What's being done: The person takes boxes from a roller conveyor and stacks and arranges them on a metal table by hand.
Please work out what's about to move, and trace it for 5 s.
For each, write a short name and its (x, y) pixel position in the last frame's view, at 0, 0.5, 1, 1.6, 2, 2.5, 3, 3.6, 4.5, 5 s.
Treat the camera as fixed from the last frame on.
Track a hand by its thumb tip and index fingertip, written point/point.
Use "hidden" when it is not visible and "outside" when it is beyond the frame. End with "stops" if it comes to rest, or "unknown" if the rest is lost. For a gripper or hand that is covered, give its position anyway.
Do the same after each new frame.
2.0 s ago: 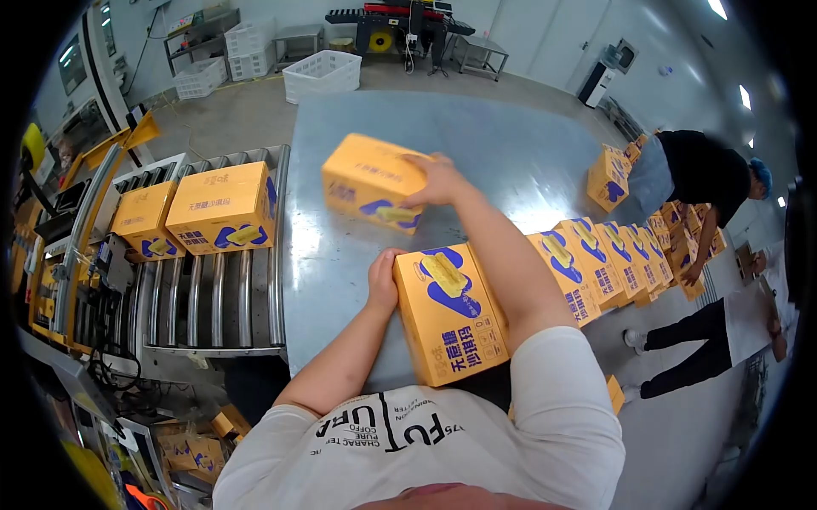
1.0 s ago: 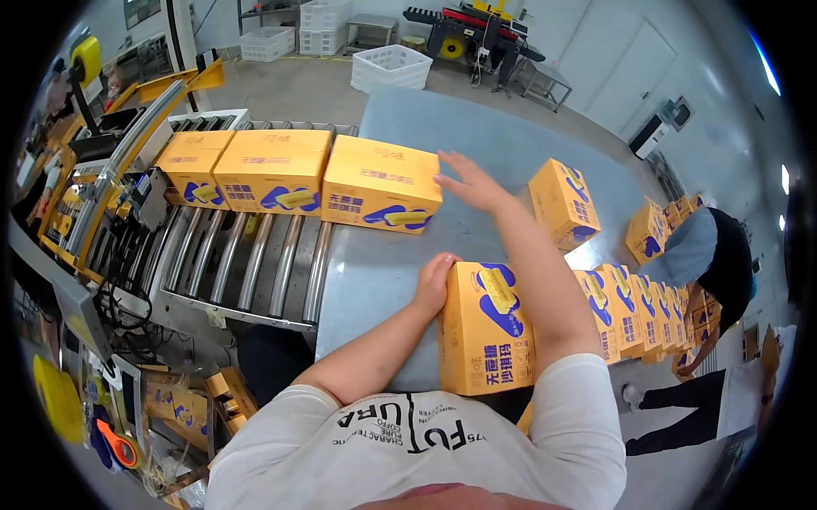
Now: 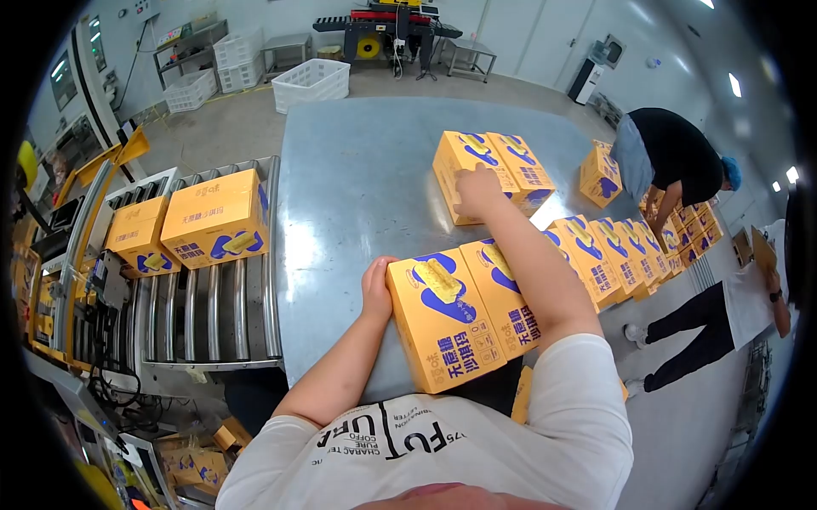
yellow snack carton: (470, 175) (616, 177) stops
yellow snack carton: (214, 219) (214, 219) (310, 215) (443, 171) (500, 166) (609, 165) stops
yellow snack carton: (140, 236) (140, 236) (140, 236) (140, 236) (140, 236) (140, 236) (310, 208) (349, 200) (523, 165) (526, 166)
right hand: (457, 206)/(463, 189) (390, 197)/(395, 174) (348, 232)/(336, 180) (437, 218)/(441, 192) (459, 206)/(470, 186) (378, 183)/(379, 161) (358, 197)/(349, 168) (375, 228)/(367, 176) (463, 204)/(469, 184) (454, 205)/(464, 184)

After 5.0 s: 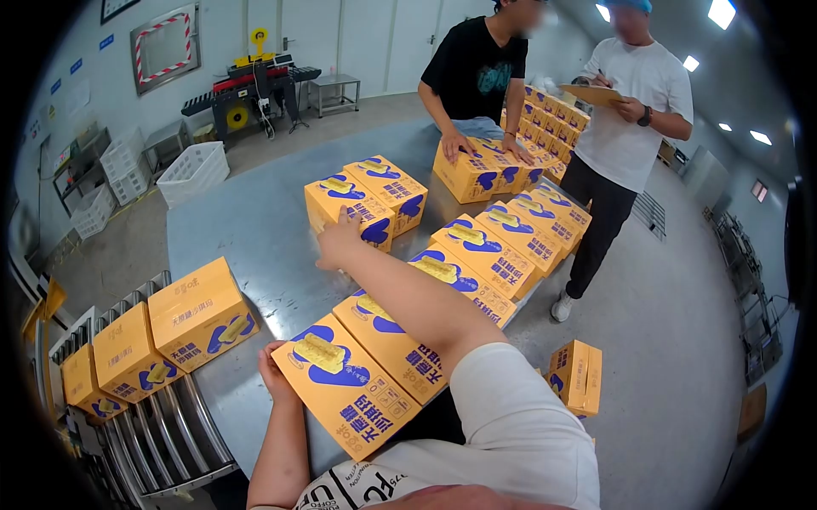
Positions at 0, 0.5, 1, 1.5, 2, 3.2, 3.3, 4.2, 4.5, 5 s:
yellow snack carton: (202, 315) (202, 315) (232, 302) (267, 224) (279, 247) (367, 206) stops
yellow snack carton: (131, 353) (131, 353) (131, 353) (131, 353) (131, 353) (277, 274) (277, 273) (315, 222) stops
yellow snack carton: (89, 386) (89, 386) (89, 386) (89, 386) (89, 386) (89, 386) (89, 386) (89, 386) (188, 301) (247, 261)
right hand: (322, 265)/(328, 239) (271, 269)/(272, 241) (245, 292)/(239, 244) (296, 251)/(276, 196) (284, 286)/(264, 263) (301, 283)/(272, 235) (298, 280)/(272, 235) (288, 293)/(254, 241) (276, 286)/(244, 236) (273, 291)/(251, 275)

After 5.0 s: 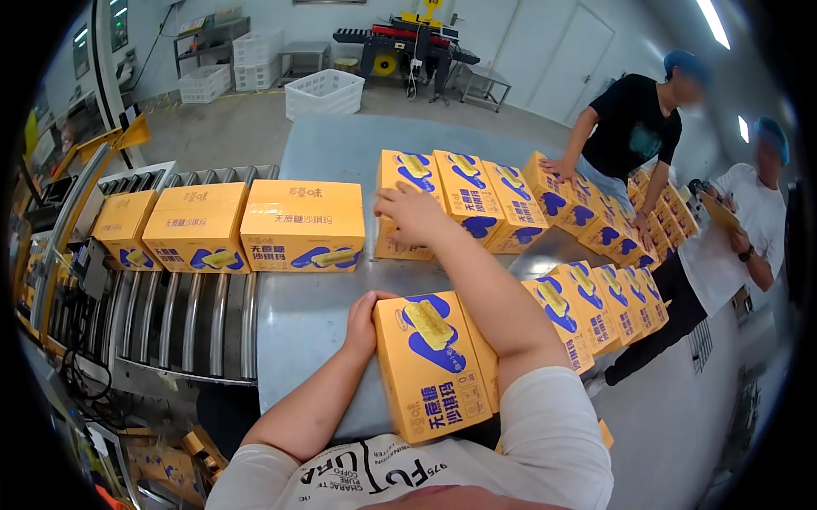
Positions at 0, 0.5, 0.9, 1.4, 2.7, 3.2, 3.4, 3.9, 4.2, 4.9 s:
yellow snack carton: (303, 226) (299, 226) (484, 225) (618, 304) (627, 304) stops
yellow snack carton: (198, 227) (198, 227) (198, 227) (198, 227) (543, 271) (581, 325) (560, 334) stops
yellow snack carton: (128, 229) (128, 229) (128, 229) (128, 229) (128, 229) (128, 229) (128, 229) (303, 228) (298, 218) (522, 349)
right hand: (395, 241)/(381, 214) (352, 254)/(332, 180) (533, 305)/(547, 230) (609, 366)/(624, 345) (555, 345)/(582, 293) (552, 393)/(578, 360) (503, 360)/(521, 318) (365, 253)/(342, 187) (344, 264)/(323, 181) (494, 442)/(506, 432)

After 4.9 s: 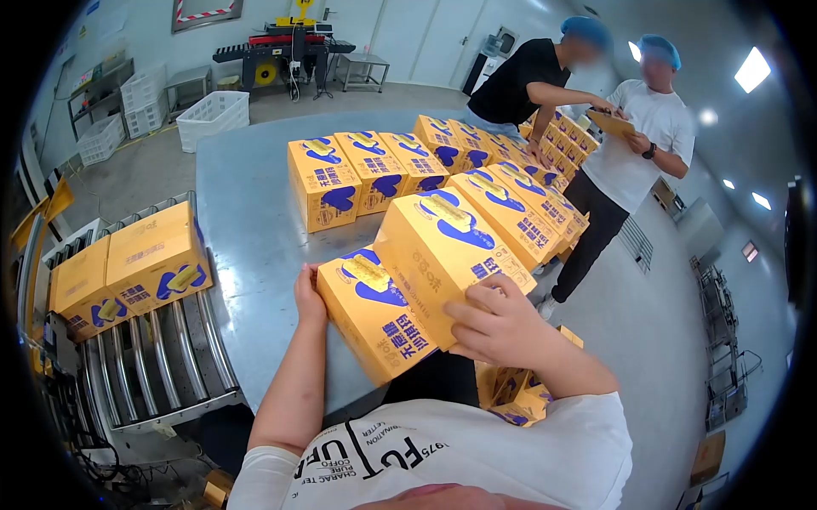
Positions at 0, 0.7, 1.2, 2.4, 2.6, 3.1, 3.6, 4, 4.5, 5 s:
yellow snack carton: (447, 255) (347, 322) stops
yellow snack carton: (157, 259) (157, 259) (237, 233) (271, 214) stops
yellow snack carton: (84, 291) (84, 291) (84, 291) (135, 211) (244, 113) (397, 128) (367, 131) stops
yellow snack carton: hidden (130, 268) (130, 268) (130, 268) (130, 268) (130, 268) (130, 268) (130, 268) (207, 104) (323, 133)
right hand: (460, 343)/(464, 327) (410, 348)/(403, 305) (296, 223)/(253, 181) (248, 168)/(214, 121) (333, 110)/(317, 57) (417, 169)/(406, 139) (320, 170)/(306, 134) (203, 256)/(179, 194) (279, 63)/(280, 51) (333, 161)/(348, 134)

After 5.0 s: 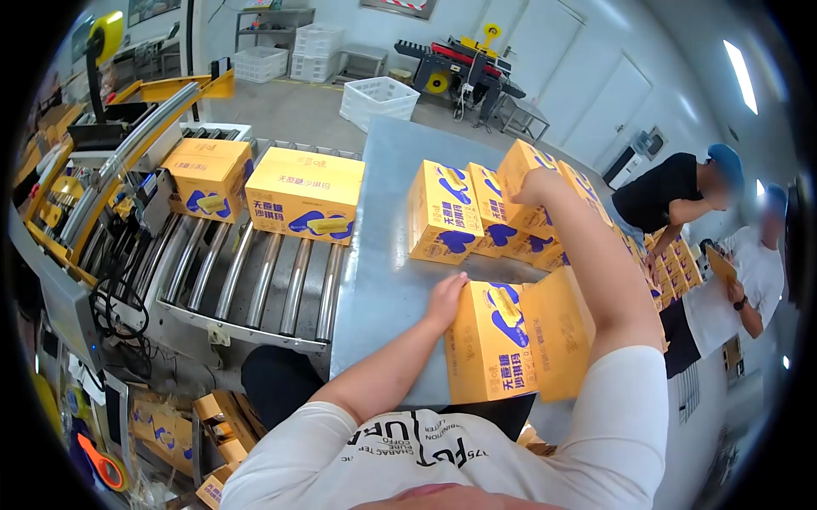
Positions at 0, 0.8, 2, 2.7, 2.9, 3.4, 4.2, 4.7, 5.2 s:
yellow snack carton: (530, 176) (552, 182) stops
yellow snack carton: (306, 195) (332, 147) (505, 174) (503, 173) (501, 171) (502, 174) (521, 178) stops
yellow snack carton with unsealed flaps: (207, 178) (207, 178) (207, 178) (207, 178) (207, 178) (207, 178) (271, 181) (547, 85) (742, 414)
left hand: (461, 275)/(469, 285) (462, 273)/(472, 282) (462, 274)/(470, 284) (464, 275)/(472, 286) (463, 273)/(472, 285) (464, 274)/(473, 285) (478, 290)/(471, 272) (466, 283)/(473, 278) (461, 271)/(479, 275)
right hand: (513, 200)/(530, 183) (385, 123)/(384, 141) (518, 199)/(504, 173) (494, 205)/(500, 170) (493, 205)/(500, 167) (491, 198)/(498, 158) (313, 193)/(323, 150) (585, 158)/(503, 112) unknown

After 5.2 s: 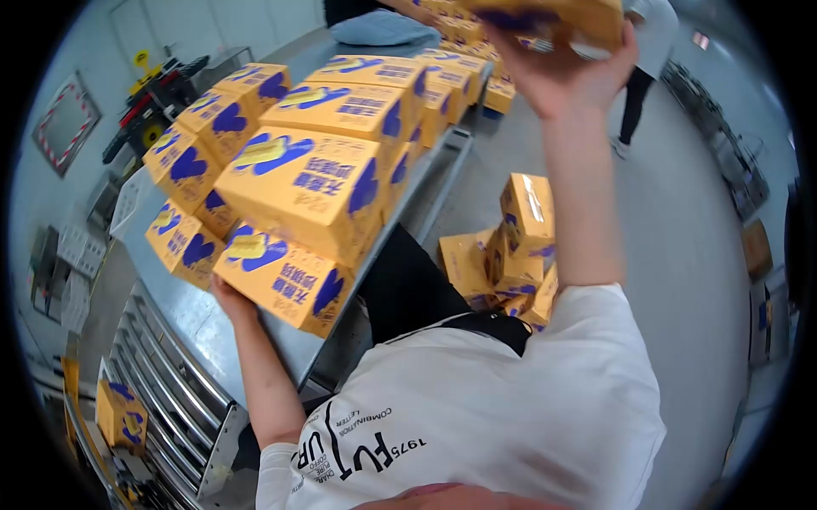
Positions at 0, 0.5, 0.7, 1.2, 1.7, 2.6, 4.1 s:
yellow snack carton: hidden hidden hidden hidden hidden (289, 118) (300, 96)
yellow snack carton: (253, 169) (253, 169) (253, 169) (253, 169) (253, 169) (253, 169) (274, 119)
yellow snack carton: (219, 206) (219, 206) (219, 206) (219, 206) (219, 206) (219, 206) (256, 149)
yellow snack carton: (370, 83) (370, 83) (370, 83) (370, 83) (370, 83) (417, 30) (403, 25)
yellow snack carton: (342, 117) (342, 117) (342, 117) (342, 117) (342, 117) (399, 50) (407, 41)
yellow snack carton: (304, 185) (304, 185) (304, 185) (304, 185) (304, 185) (379, 97) (411, 78)
yellow snack carton: (183, 242) (183, 242) (183, 242) (183, 242) (183, 242) (183, 242) (209, 175)
yellow snack carton: (255, 87) (255, 87) (255, 87) (255, 87) (255, 87) (255, 87) (274, 58)
yellow snack carton: (220, 121) (220, 121) (220, 121) (220, 121) (220, 121) (220, 121) (248, 81)
yellow snack carton: (183, 164) (183, 164) (183, 164) (183, 164) (183, 164) (183, 164) (221, 115)
yellow snack carton with unsealed flaps: (549, 19) (626, 253) (617, 282) (592, 300) (609, 275) hidden hidden
yellow snack carton: (283, 278) (283, 278) (283, 278) (283, 278) (283, 278) (344, 166) (382, 141)
yellow snack carton: hidden (369, 234) (369, 234) (369, 234) (369, 234) (409, 154) (365, 96)
left hand: (211, 275)/(225, 256) (244, 254)/(244, 239) (264, 254)/(256, 240) (318, 287)/(309, 268) (238, 303)/(247, 274) (334, 175)/(303, 170) (216, 177)/(196, 186)
right hand: (626, 35)/(549, 4) (643, 286)/(622, 278) (630, 312)/(611, 304) (604, 320)/(579, 321) (592, 209)/(608, 212) (366, 217)/(365, 182) (271, 142)/(283, 126)

